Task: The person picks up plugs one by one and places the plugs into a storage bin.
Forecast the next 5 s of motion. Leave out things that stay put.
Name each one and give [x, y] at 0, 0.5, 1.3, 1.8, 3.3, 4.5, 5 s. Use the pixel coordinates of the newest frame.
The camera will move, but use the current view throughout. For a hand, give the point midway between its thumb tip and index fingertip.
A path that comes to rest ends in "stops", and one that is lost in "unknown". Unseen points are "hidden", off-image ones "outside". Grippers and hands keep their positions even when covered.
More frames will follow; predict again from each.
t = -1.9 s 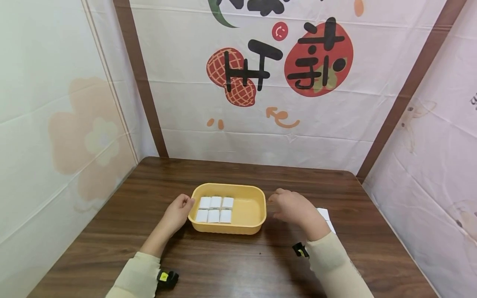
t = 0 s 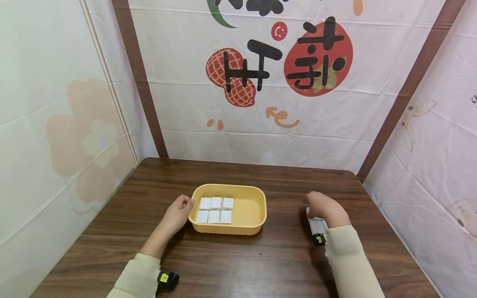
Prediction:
white plug adapter: [310, 212] [310, 212] [310, 213] [310, 212] [303, 210] [287, 204] [279, 202]
right hand: [296, 209] [298, 211] [300, 212] [299, 210] [293, 207] [277, 204] [269, 202]

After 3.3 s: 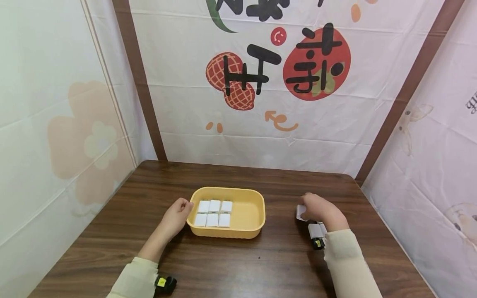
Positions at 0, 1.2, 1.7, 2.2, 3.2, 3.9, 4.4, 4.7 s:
white plug adapter: [302, 213] [286, 207] [278, 205] [269, 203] [258, 203] [252, 204] [248, 204] [247, 205]
right hand: [291, 210] [275, 207] [268, 205] [259, 205] [248, 205] [243, 207] [239, 208] [237, 207]

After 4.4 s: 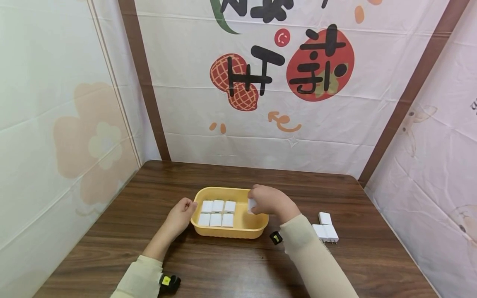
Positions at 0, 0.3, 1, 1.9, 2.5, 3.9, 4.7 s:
white plug adapter: [252, 204] [250, 205] [246, 205] [244, 208] stops
right hand: [242, 208] [240, 207] [236, 208] [234, 209] stops

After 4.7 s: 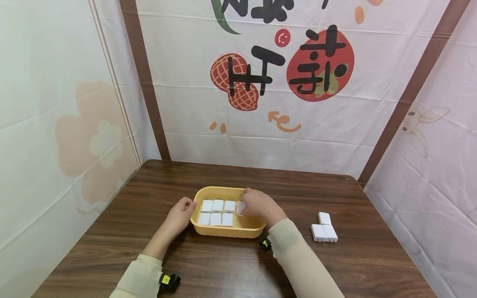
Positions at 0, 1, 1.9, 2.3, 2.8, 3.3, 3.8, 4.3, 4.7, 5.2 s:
right hand: [232, 208] [239, 206] [253, 213] [258, 216] [265, 219] [275, 223] [282, 225] [288, 227] [294, 229] [301, 231]

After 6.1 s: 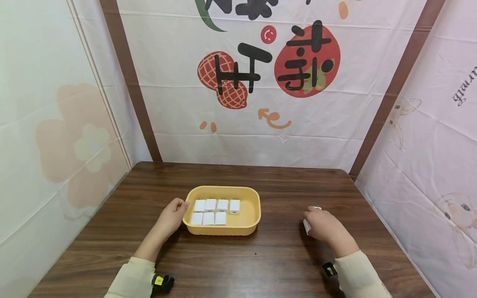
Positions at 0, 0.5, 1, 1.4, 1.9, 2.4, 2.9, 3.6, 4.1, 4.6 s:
white plug adapter: [308, 227] [308, 227] [305, 225] [301, 222] [296, 219] [289, 217] [280, 214] [270, 213] [262, 212] [255, 212]
right hand: [297, 225] [296, 227] [293, 225] [290, 224] [284, 220] [277, 218] [269, 216] [258, 213] [251, 215] [245, 214]

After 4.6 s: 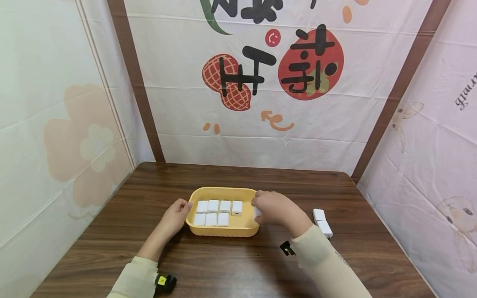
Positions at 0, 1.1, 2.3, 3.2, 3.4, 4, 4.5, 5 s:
white plug adapter: [258, 213] [247, 213] [238, 217] [236, 219] stops
right hand: [248, 215] [236, 215] [229, 219] [227, 221] stops

